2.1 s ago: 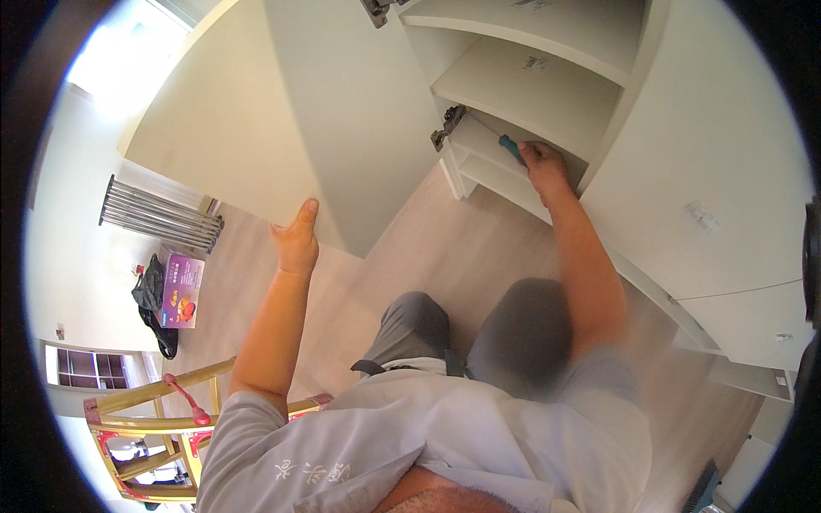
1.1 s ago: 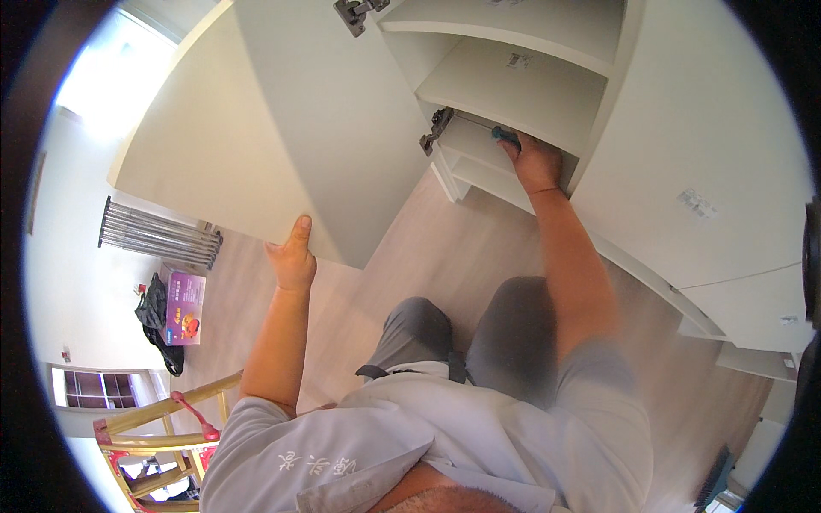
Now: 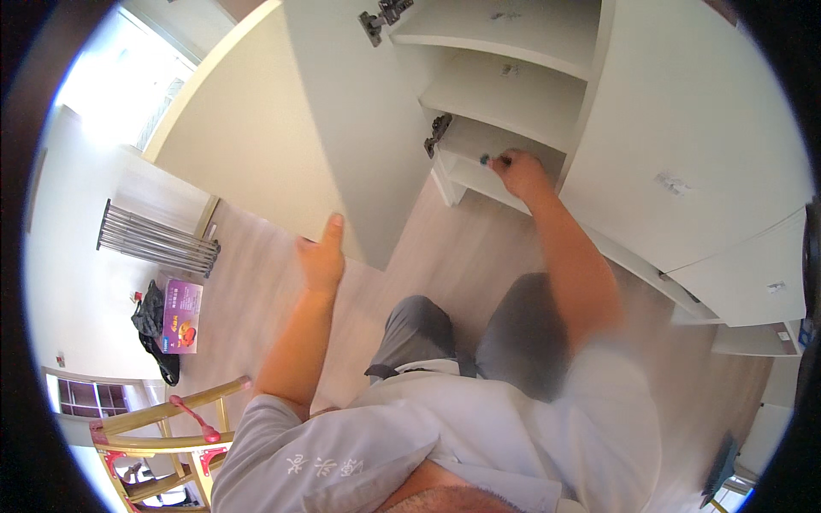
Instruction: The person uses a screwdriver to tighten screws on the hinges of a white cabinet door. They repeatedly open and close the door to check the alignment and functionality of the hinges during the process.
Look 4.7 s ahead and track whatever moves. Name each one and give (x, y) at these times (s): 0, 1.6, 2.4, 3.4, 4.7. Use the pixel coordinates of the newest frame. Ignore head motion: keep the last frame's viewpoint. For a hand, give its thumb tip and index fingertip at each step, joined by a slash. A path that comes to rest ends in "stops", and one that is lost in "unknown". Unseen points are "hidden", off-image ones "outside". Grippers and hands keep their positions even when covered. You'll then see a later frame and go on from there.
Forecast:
teal-handled screwdriver: (488, 160) (582, 323) (614, 332) (608, 357) (605, 248)
white cabinet door: (310, 131) (480, 78) (480, 78) (480, 78) (354, 142)
left hand: (343, 219)/(332, 209) (358, 351)/(346, 348) (360, 338)/(340, 343) (373, 285)/(360, 276) (350, 77)/(275, 30)
right hand: (491, 165)/(504, 167) (595, 331)/(602, 320) (615, 336)/(628, 336) (616, 383)/(626, 363) (624, 277)/(632, 254)

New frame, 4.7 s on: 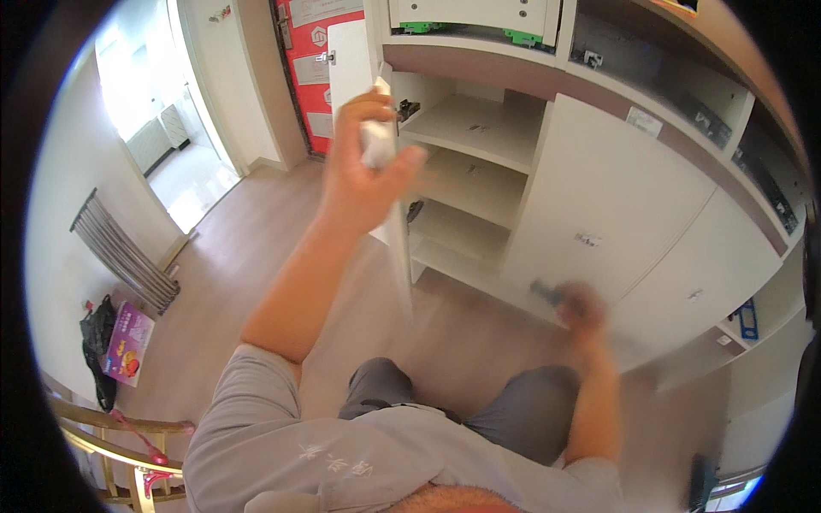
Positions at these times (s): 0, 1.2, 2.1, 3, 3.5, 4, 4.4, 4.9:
teal-handled screwdriver: (541, 290) (454, 124) (455, 122) (452, 230) (448, 232) (446, 232) (445, 233) (447, 224)
white cabinet door: (391, 192) (337, 173) stops
left hand: (418, 151)/(388, 111) (276, 147)/(264, 122) (275, 148)/(261, 122) (269, 148)/(257, 123) stops
right hand: (558, 308)/(562, 292) (469, 128)/(472, 122) (469, 129)/(472, 121) (459, 240)/(462, 231) (455, 240)/(457, 233) (452, 240)/(455, 232) (456, 231)/(452, 237) (460, 239)/(453, 228)

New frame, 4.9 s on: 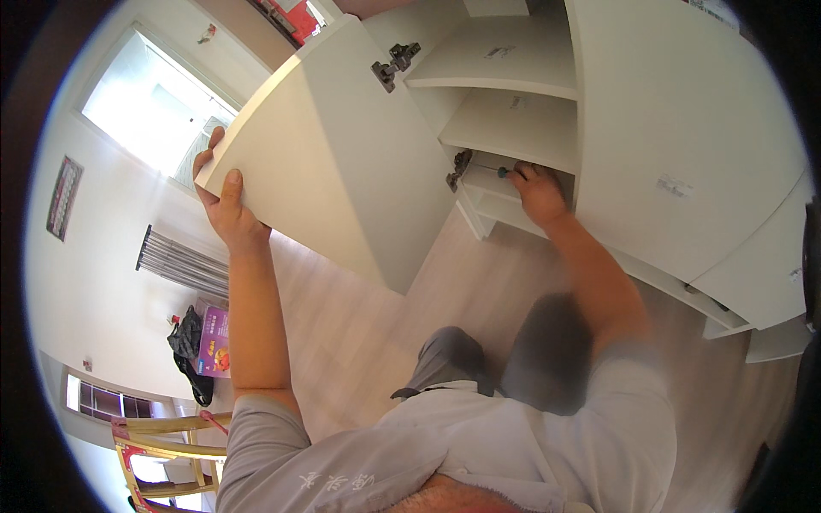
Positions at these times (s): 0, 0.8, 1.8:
teal-handled screwdriver: (503, 172) (540, 348) (575, 360)
white cabinet door: (335, 155) (442, 162) (491, 96)
left hand: (235, 169)/(213, 149) (515, 107)/outside (544, 136)/(530, 83)
right hand: (521, 187)/(511, 174) (563, 355)/(554, 340) (593, 374)/(590, 353)

